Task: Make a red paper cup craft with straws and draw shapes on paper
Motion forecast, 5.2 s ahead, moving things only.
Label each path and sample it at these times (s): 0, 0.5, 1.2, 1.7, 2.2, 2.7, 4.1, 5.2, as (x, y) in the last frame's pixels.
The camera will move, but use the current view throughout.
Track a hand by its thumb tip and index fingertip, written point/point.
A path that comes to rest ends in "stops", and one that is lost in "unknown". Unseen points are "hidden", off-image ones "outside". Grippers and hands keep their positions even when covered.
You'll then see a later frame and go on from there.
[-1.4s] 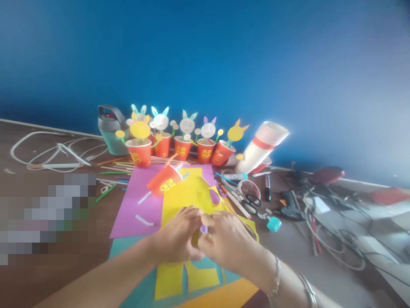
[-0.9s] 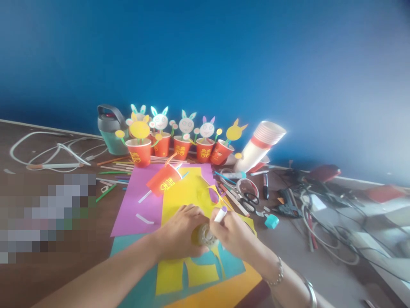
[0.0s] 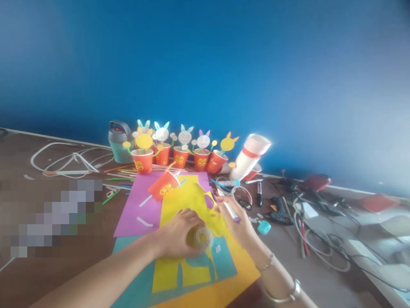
white marker with purple end: (229, 208) (211, 210) (216, 207) (213, 222) (206, 216) (197, 229) (191, 244) (190, 244)
small roll of clear tape: (201, 238) (202, 233) (191, 215) (185, 209) (181, 201) (182, 204) (186, 201) (186, 201)
left hand: (201, 254)/(207, 231) (200, 239)/(203, 225) (190, 224)/(192, 206) (184, 218)/(185, 199) (181, 207)/(181, 192) (177, 213)/(184, 194) (180, 226)/(192, 206) (177, 218)/(193, 206)
right hand: (222, 207)/(216, 201) (218, 218)/(205, 204) (222, 222)/(208, 201) (211, 227)/(203, 220) (209, 223)/(199, 214) (191, 217)/(187, 234) (177, 245)/(188, 247) (178, 243)/(188, 245)

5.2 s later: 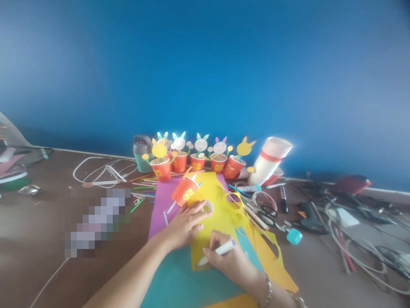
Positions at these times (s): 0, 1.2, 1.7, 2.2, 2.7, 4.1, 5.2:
right hand: (204, 251)/(215, 254) (206, 241)/(215, 248) (207, 239)/(216, 247) (207, 239)/(216, 247) (207, 239)/(216, 248) (209, 241)/(218, 248) (212, 246)/(220, 250)

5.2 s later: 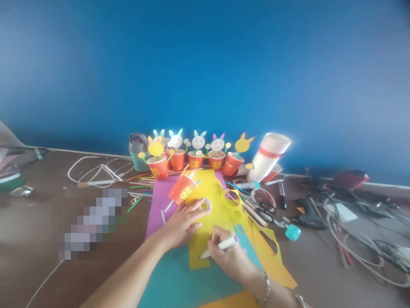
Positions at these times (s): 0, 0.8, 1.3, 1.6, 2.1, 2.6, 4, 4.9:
white marker with purple end: (219, 248) (219, 251) (223, 248) (223, 248) (222, 248) (221, 246) (223, 241) (224, 241)
right hand: (210, 244)/(218, 248) (208, 249)/(218, 253) (213, 246)/(220, 249) (212, 246)/(219, 249) (211, 247)/(220, 250) (210, 243)/(220, 248) (214, 234)/(224, 242) (215, 236)/(224, 242)

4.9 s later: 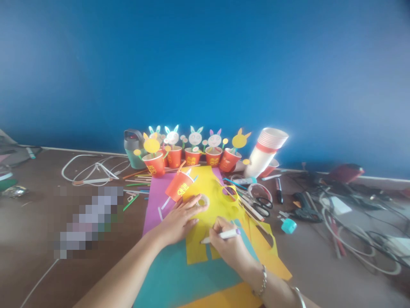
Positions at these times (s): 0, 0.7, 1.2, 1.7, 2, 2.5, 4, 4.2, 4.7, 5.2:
white marker with purple end: (220, 236) (220, 236) (222, 236) (222, 237) (222, 237) (222, 238) (222, 242) (222, 242) (225, 233) (228, 212)
right hand: (212, 231)/(220, 237) (212, 231)/(221, 236) (213, 232)/(221, 237) (214, 233)/(222, 238) (215, 234)/(222, 238) (215, 236)/(222, 238) (214, 240)/(222, 242) (214, 241)/(221, 243) (215, 223)/(222, 234) (219, 214)/(218, 198)

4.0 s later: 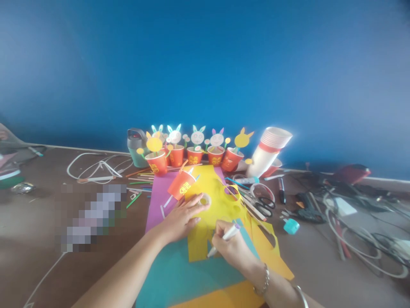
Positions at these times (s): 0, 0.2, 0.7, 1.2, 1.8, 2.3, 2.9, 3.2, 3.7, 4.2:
white marker with purple end: (224, 240) (223, 241) (227, 232) (230, 211) (228, 207) (228, 233) (225, 240) stops
left hand: (199, 218)/(211, 206) (199, 218)/(211, 206) (198, 218)/(210, 205) (199, 224)/(210, 203) (196, 215)/(203, 194) (202, 223)/(204, 198) stops
right hand: (215, 239)/(224, 240) (216, 240)/(223, 241) (217, 222)/(224, 233) (221, 213)/(220, 198) (231, 212)/(220, 204) (219, 225)/(214, 235) (210, 246)/(218, 244) stops

